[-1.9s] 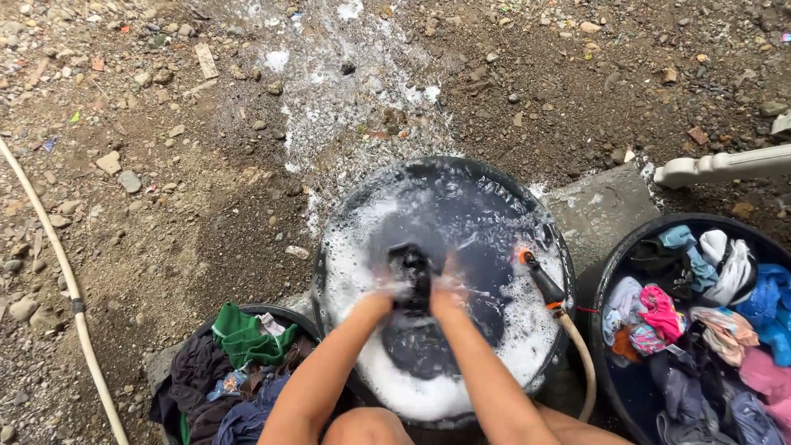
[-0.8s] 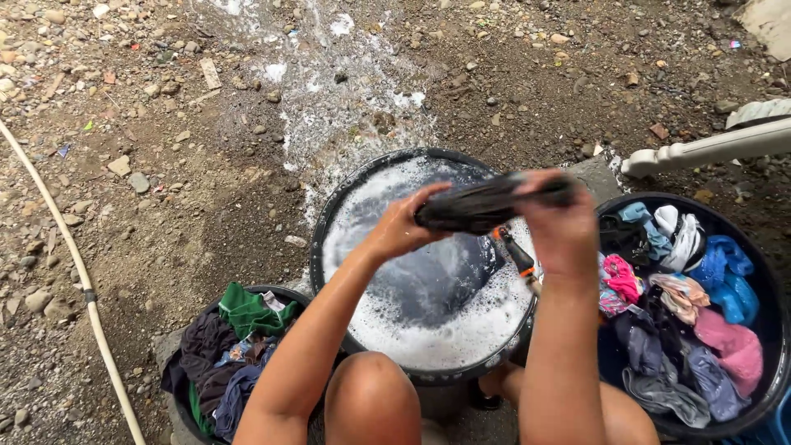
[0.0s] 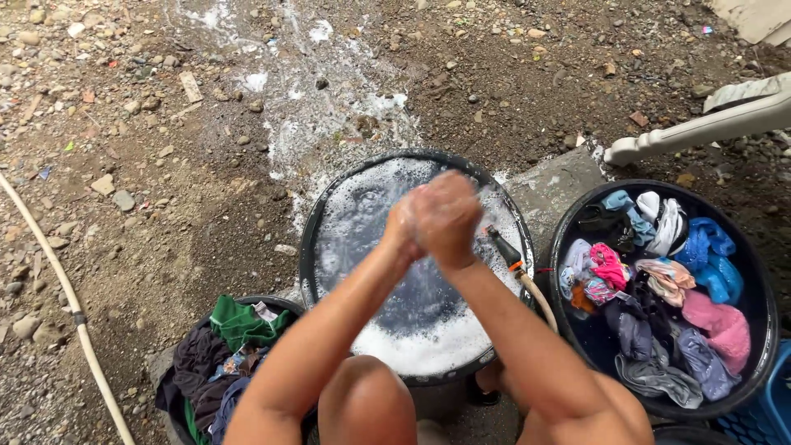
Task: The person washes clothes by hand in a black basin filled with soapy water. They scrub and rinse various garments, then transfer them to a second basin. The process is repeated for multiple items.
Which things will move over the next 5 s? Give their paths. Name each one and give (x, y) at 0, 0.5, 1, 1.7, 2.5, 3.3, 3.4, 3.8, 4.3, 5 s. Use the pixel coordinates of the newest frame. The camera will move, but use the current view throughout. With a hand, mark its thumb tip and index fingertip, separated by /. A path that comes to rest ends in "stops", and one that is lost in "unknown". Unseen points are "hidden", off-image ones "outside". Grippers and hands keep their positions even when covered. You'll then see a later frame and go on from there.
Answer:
small black garment: (433, 222) (409, 279) (552, 231) (649, 261) stops
black underwear with lettered waistband: hidden hidden hidden (429, 289) (393, 255) (389, 248) (386, 259) (400, 246) (416, 231) (448, 201)
left hand: (437, 197)/(446, 192) (438, 253)/(437, 252) (455, 240)/(443, 233) (426, 256)/(429, 253) (340, 254)/(334, 253) (377, 226)/(399, 234) (377, 227)/(396, 233) (385, 237)/(376, 238) (373, 303)/(362, 266) (418, 222)/(421, 181)
right hand: (419, 198)/(427, 193) (382, 303)/(383, 299) (538, 233)/(551, 216) (464, 241)/(469, 236) (448, 209)/(450, 216) (367, 248)/(392, 230) (344, 263)/(359, 256) (428, 209)/(436, 214) (418, 270)/(420, 256) (489, 196)/(494, 181)

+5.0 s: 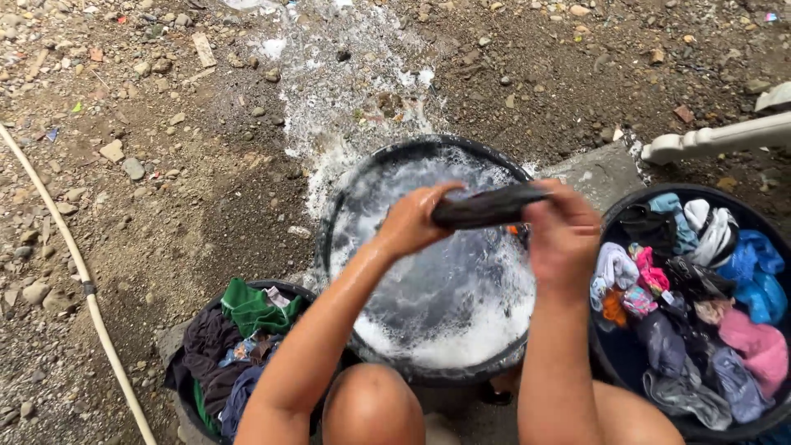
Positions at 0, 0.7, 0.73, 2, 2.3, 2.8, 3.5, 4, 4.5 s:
black underwear with lettered waistband: (484, 206) (468, 226) (464, 226) (663, 284) (694, 299) stops
left hand: (453, 228)/(460, 185) (462, 196)/(460, 189) (463, 197)/(463, 189) (423, 245)/(420, 231) (412, 252)/(403, 224) (399, 285)/(383, 282) (392, 218)/(420, 235) (396, 240)/(408, 248) (398, 270)/(384, 267)
right hand: (539, 211)/(546, 195) (494, 193)/(489, 195) (488, 192)/(486, 196) (634, 281)/(642, 269) (461, 256)/(454, 234) (439, 271)/(446, 254) (414, 235)/(428, 234) (422, 225)/(427, 228) (398, 284)/(396, 253)

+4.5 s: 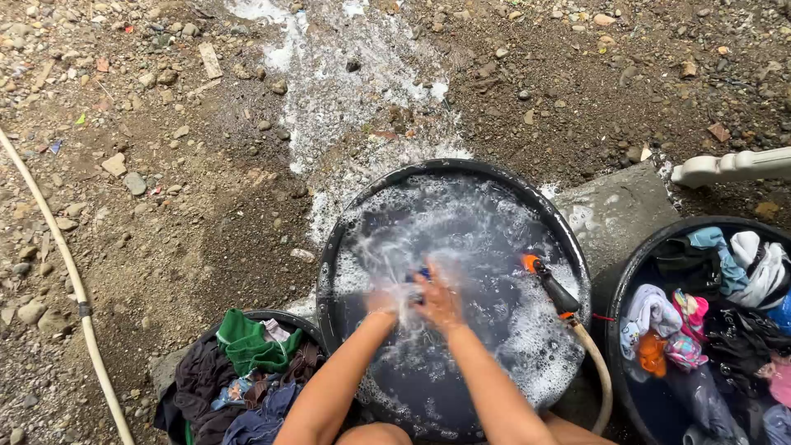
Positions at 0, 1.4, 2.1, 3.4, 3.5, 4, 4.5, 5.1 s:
small royal blue garment: (419, 278) (422, 285) (490, 253) (437, 311) (441, 310) (612, 286) (689, 314) (689, 314)
left hand: (412, 290)/(397, 286) (409, 288)/(403, 251) (451, 290)/(448, 252) (478, 302)/(478, 301) (476, 294)/(478, 290) (470, 285)/(469, 269) (408, 271)/(416, 251) outside/(255, 392)
right hand: (413, 308)/(411, 274) (425, 293)/(425, 275) (562, 254)/(576, 237) (408, 349)/(411, 346) (409, 344)/(407, 341) (620, 286)/(615, 282) (438, 279)/(431, 266) (318, 352)/(307, 341)

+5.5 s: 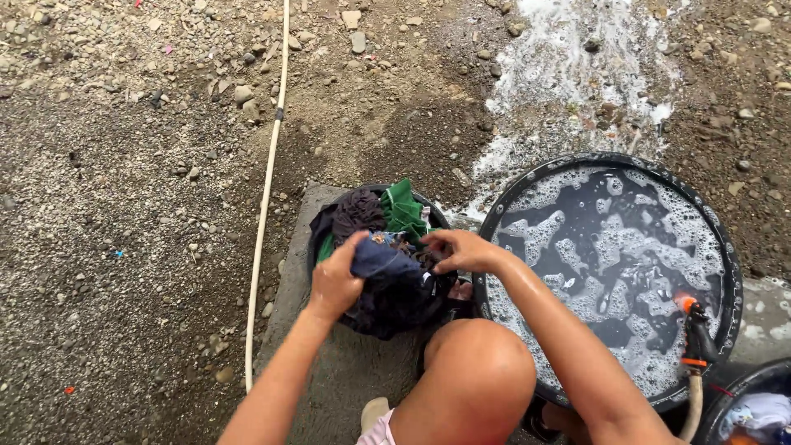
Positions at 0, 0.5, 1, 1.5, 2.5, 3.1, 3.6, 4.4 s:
slate navy garment: (386, 263) (563, 210) (568, 254) (531, 290) (566, 264) (569, 277) (621, 296) (583, 254)
left hand: (360, 264)/(366, 230) (480, 216)/(500, 167) (527, 281)/(538, 251) (394, 257)/(400, 246) (465, 272)/(479, 265) (540, 264)/(536, 261) (612, 234)/(640, 272) (553, 280)/(559, 252)
right hand: (437, 273)/(423, 242) (614, 223)/(633, 198) (530, 276)/(542, 245) (548, 281)/(570, 268) (548, 296)/(538, 280) (569, 276)/(569, 276) (610, 268)/(637, 283) (578, 282)/(589, 254)

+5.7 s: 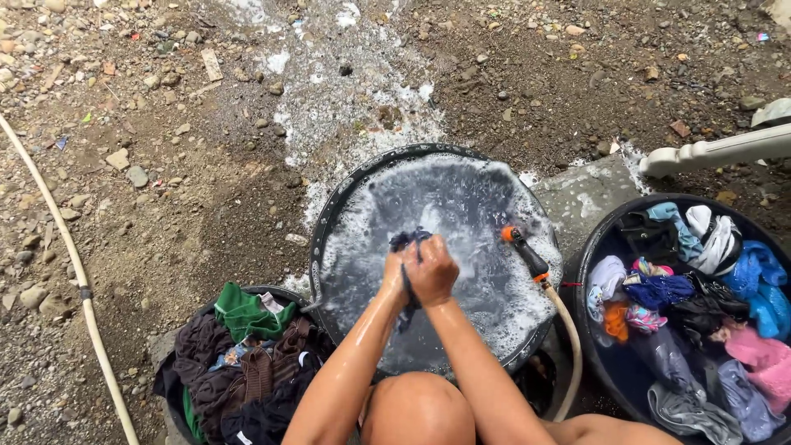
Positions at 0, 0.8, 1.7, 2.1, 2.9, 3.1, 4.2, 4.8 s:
slate navy garment: (412, 266) (401, 248) (406, 269) (416, 241) (392, 308) stops
black and orange hose nozzle: (526, 252) (526, 252) (526, 252) (526, 252) (526, 252) (520, 243) (503, 294) (527, 269)
left hand: (410, 244)/(420, 247) (415, 292)/(396, 266) (411, 236)/(408, 244) (409, 284)/(381, 240) (385, 290)/(383, 270) (359, 304)/(357, 285) (488, 267)/(495, 264) (328, 309)/(326, 296)
right hand: (417, 238)/(422, 243) (416, 283)/(421, 251) (417, 238)/(418, 245) (454, 213)/(462, 203) (470, 242)/(477, 235) (510, 256)/(532, 224) (490, 302)/(507, 305) (519, 270)/(532, 248)

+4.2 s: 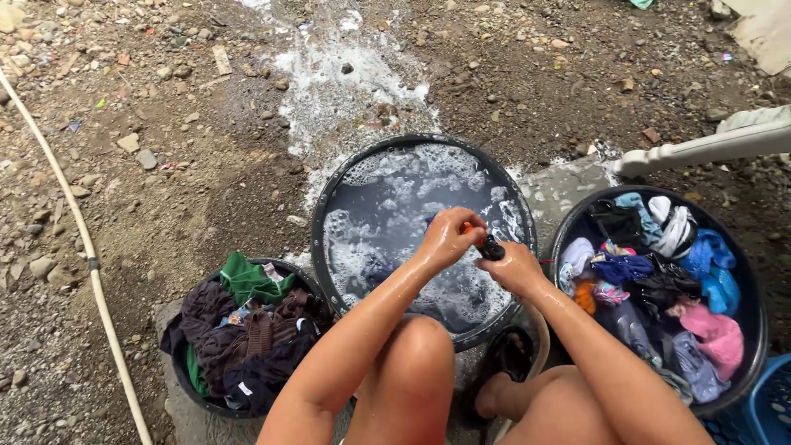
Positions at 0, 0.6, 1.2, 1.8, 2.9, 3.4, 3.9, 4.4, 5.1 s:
black and orange hose nozzle: (487, 245) (512, 241) (495, 243) stops
black garment with white label: (269, 375) (269, 375) (269, 375) (173, 363) (380, 217) (290, 297) stops
brown striped garment: (272, 325) (272, 325) (272, 325) (272, 325) (276, 333) (253, 324) (275, 224) (362, 169) (373, 216)
left hand: (475, 228)/(481, 226) (330, 272)/(328, 261) (271, 358)/(238, 338) (236, 341)/(225, 335) (297, 350)/(291, 328) (241, 316)/(242, 287) (282, 278)/(239, 231) (311, 303)/(310, 295) (164, 317)/(218, 275)
right hand: (477, 263)/(492, 268) (504, 246)/(516, 227) (278, 304)/(269, 289) (272, 356)/(228, 312) (438, 176)/(433, 171) (355, 268)/(342, 238) (291, 217)/(287, 200) (398, 112)/(396, 86) (320, 268)/(316, 259)

